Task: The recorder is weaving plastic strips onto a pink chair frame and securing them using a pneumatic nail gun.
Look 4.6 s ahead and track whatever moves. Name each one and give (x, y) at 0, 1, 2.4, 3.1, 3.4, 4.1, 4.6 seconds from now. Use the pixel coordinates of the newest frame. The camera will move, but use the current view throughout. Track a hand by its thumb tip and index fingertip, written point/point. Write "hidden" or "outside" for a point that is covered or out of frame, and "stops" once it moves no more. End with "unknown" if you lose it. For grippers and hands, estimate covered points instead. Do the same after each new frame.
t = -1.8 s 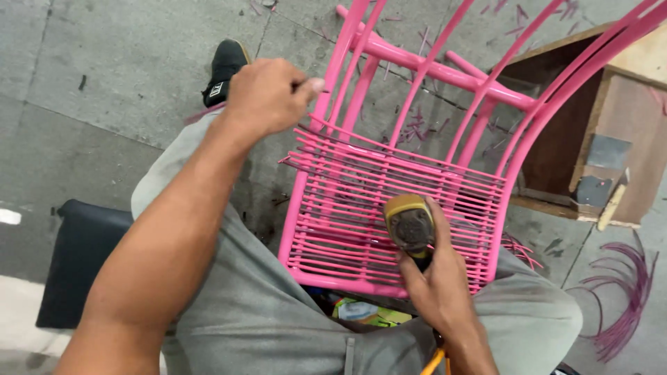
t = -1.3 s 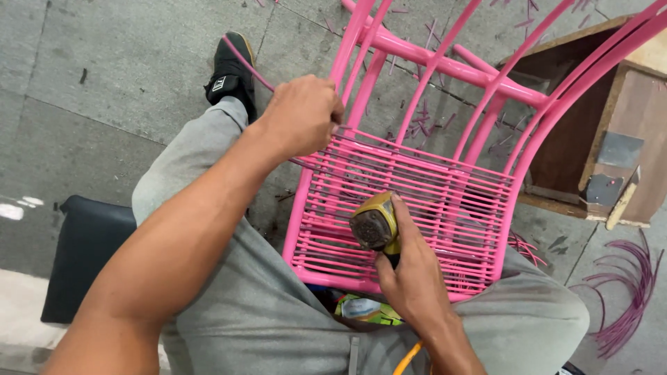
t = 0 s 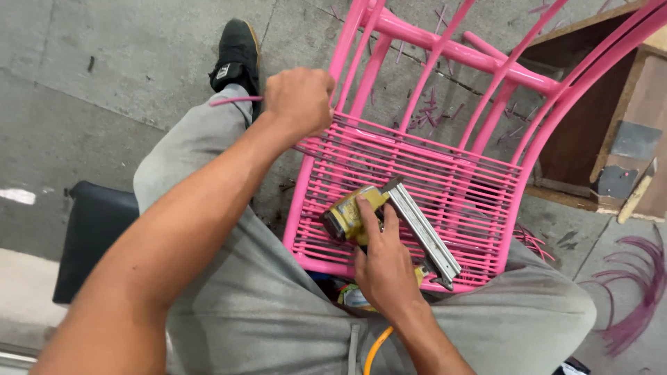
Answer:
yellow pneumatic nail gun: (384, 224) (386, 159) (373, 135) (418, 231) (412, 222) (426, 230) (424, 219)
purple plastic strip: (276, 101) (287, 86) (293, 82) (181, 140) (208, 156) (226, 155) (277, 137)
left hand: (321, 107)/(326, 96) (326, 110)/(328, 88) (330, 110)/(331, 85) (274, 113)/(242, 108) (280, 143)/(253, 144) (291, 133)/(274, 127) (339, 122)/(309, 112)
right hand: (361, 252)/(363, 198) (364, 155)/(375, 135) (352, 138)/(373, 113) (399, 256)/(388, 213) (394, 268)/(411, 227) (447, 293)/(439, 251) (508, 175)/(504, 180)

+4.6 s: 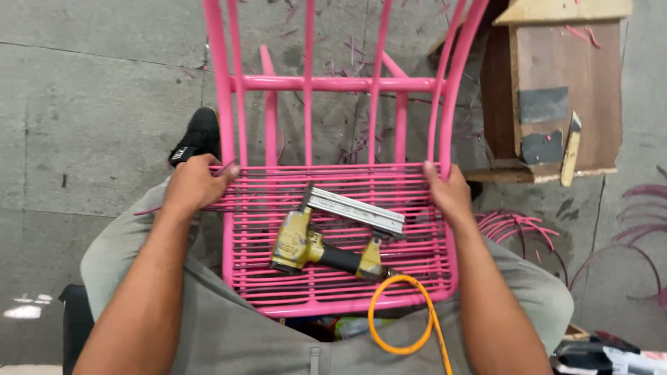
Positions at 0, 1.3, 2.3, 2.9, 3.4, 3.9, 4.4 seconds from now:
pink chair frame: (336, 170) (266, 200) (357, 169) stops
purple plastic strip: (185, 200) hidden (249, 136) (496, 118) (443, 138) (456, 139) (464, 137)
pink plastic strip: hidden hidden (637, 252) (508, 106) (374, 150) (387, 149) (398, 157)
knife with pale wooden handle: (571, 150) (571, 150) (571, 150) (547, 162) (513, 153) (508, 153) (506, 154)
left hand: (237, 170)/(216, 169) (163, 181)/(157, 193) (259, 144)/(259, 139) (547, 117)/(550, 114) (457, 147)/(456, 150) (470, 150)/(469, 149) (477, 149)/(472, 142)
right hand: (427, 164)/(436, 169) (443, 233)/(445, 226) (661, 262)/(657, 261) (579, 158)/(577, 147) (517, 166)/(535, 161) (512, 167)/(528, 165) (510, 168)/(527, 167)

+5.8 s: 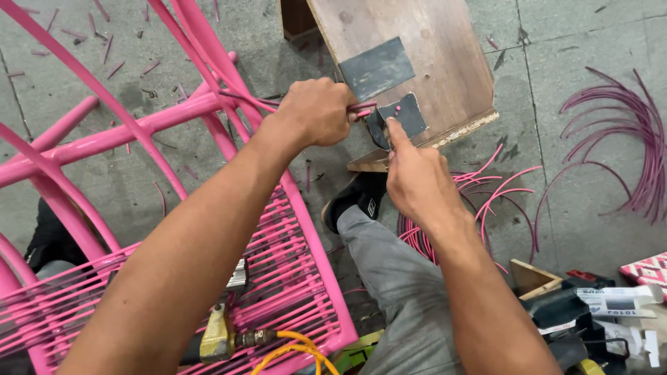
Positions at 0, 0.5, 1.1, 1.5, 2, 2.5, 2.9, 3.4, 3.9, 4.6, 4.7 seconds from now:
purple plastic strip: (302, 104) (300, 105) (306, 112) (308, 112) (309, 111) (311, 112) (313, 111) (318, 112) (318, 126) (229, 190) (248, 187)
pink plastic strip: (224, 89) (229, 87) (204, 87) (213, 92) (216, 106) (236, 129) (254, 124) (250, 115) (216, 133) (82, 281) (107, 283)
knife with pale wooden handle: (388, 135) (387, 138) (388, 133) (383, 134) (381, 133) (379, 132) (371, 133) (370, 135) (400, 122) (397, 127) (397, 127)
left hand: (350, 118)/(349, 113) (351, 120)/(346, 113) (347, 118)/(346, 115) (346, 118)/(345, 113) (349, 115)/(347, 111) (361, 117)/(348, 113) (361, 114)/(353, 113) (359, 111)/(356, 110) (350, 124)/(348, 118) (273, 191)/(267, 182) (272, 192)/(270, 183)
right hand: (394, 155)/(392, 118) (392, 152)/(389, 118) (394, 152)/(388, 118) (389, 153)/(387, 118) (390, 158)/(388, 118) (391, 147)/(383, 117) (390, 148)/(379, 129) (391, 144)/(383, 119) (411, 148)/(399, 101) (278, 182)/(273, 160) (283, 171)/(278, 165)

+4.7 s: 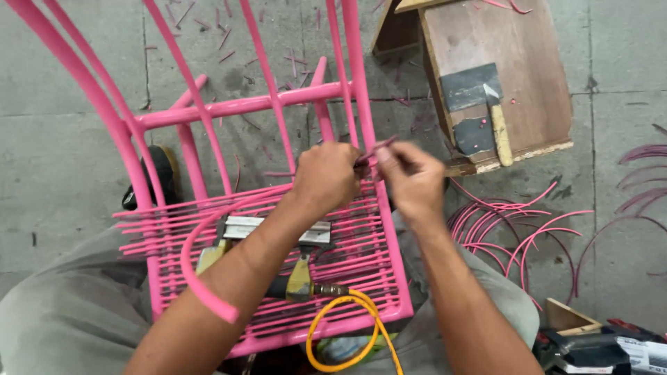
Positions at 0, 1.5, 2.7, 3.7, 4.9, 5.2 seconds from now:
yellow pneumatic nail gun: (271, 266) (271, 266) (271, 266) (271, 266) (404, 200) (383, 197)
purple plastic strip: (339, 165) (346, 147) (325, 171) (323, 171) (302, 184) (297, 183)
pink plastic strip: (214, 219) (223, 223) (227, 167) (232, 179) (258, 173) (256, 174)
left hand: (356, 173)/(353, 167) (356, 146)/(350, 144) (356, 165)/(348, 154) (359, 166)/(347, 158) (351, 164)/(351, 155) (354, 164)/(350, 152)
right hand: (374, 155)/(370, 149) (368, 145)/(382, 126) (389, 159)/(397, 144) (342, 247)/(343, 247) (403, 207)/(411, 220) (388, 206)/(386, 197)

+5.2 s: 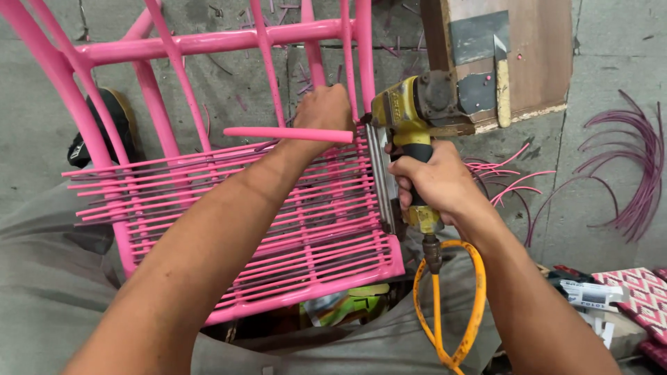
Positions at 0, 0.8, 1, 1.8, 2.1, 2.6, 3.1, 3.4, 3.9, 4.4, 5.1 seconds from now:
yellow pneumatic nail gun: (409, 151) (405, 146) (407, 146) (410, 144) (426, 147) (482, 154) (488, 153) (483, 152) (388, 179) (313, 173) (301, 169)
purple plastic strip: (279, 144) (282, 136) (281, 137) (284, 139) (291, 141) (278, 136) (235, 144) (237, 146) (220, 157) stops
pink plastic strip: (231, 132) (224, 112) (223, 115) (199, 111) (198, 119) (188, 109) (190, 144) (186, 154) (203, 155) (218, 154) (219, 155)
left hand: (344, 123)/(338, 111) (341, 122)/(337, 107) (339, 124)/(335, 111) (337, 128)/(335, 112) (345, 121)/(331, 110) (336, 122)/(327, 118) (284, 133)/(270, 126) (285, 135)/(276, 129) (284, 140)/(280, 133) (268, 148)/(271, 133) (270, 146)/(271, 129)
right hand: (392, 166)/(388, 157) (390, 164)/(386, 157) (392, 164)/(384, 153) (395, 169)/(387, 156) (414, 162)/(418, 161) (470, 165)/(456, 153) (478, 163)/(462, 141) (478, 161)/(478, 176) (370, 204)/(370, 189) (300, 194)/(298, 175) (288, 191)/(288, 175)

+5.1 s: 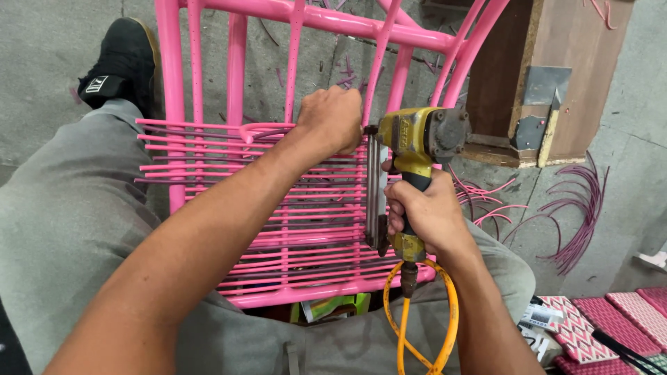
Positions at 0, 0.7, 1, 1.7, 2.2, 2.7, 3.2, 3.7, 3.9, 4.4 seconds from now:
pink chair frame: (321, 133) (321, 133) (321, 133) (336, 124) (342, 123) (341, 115) (346, 115) (350, 115) stops
yellow pneumatic nail gun: (412, 172) (412, 171) (409, 168) (460, 193) (431, 225) (391, 217) stops
purple plastic strip: (287, 132) (288, 133) (286, 131) (306, 134) (353, 111) (366, 110) (377, 109) (371, 91) (375, 92) (379, 95)
pink plastic strip: (283, 126) (285, 127) (284, 125) (289, 130) (292, 126) (293, 105) (296, 108) (308, 114) (312, 114) (320, 109)
blue and orange handled pliers: hidden hidden hidden hidden hidden outside (450, 330) (468, 344) (464, 343) (469, 344)
left hand: (343, 133)/(345, 116) (343, 133)/(346, 116) (342, 131)/(345, 114) (364, 127)/(344, 114) (365, 127)/(357, 121) (366, 120)/(369, 109) (371, 114)/(377, 105) (372, 99)/(367, 106) (375, 99)/(369, 108) (376, 113)/(377, 111)
right hand: (390, 189)/(384, 171) (390, 188)/(384, 171) (386, 187)/(381, 171) (430, 202)/(438, 196) (405, 265)/(432, 209) (553, 333)/(549, 297) (460, 332)/(466, 333) (465, 352)/(480, 363) (458, 353)/(467, 348) (460, 355)/(475, 334)

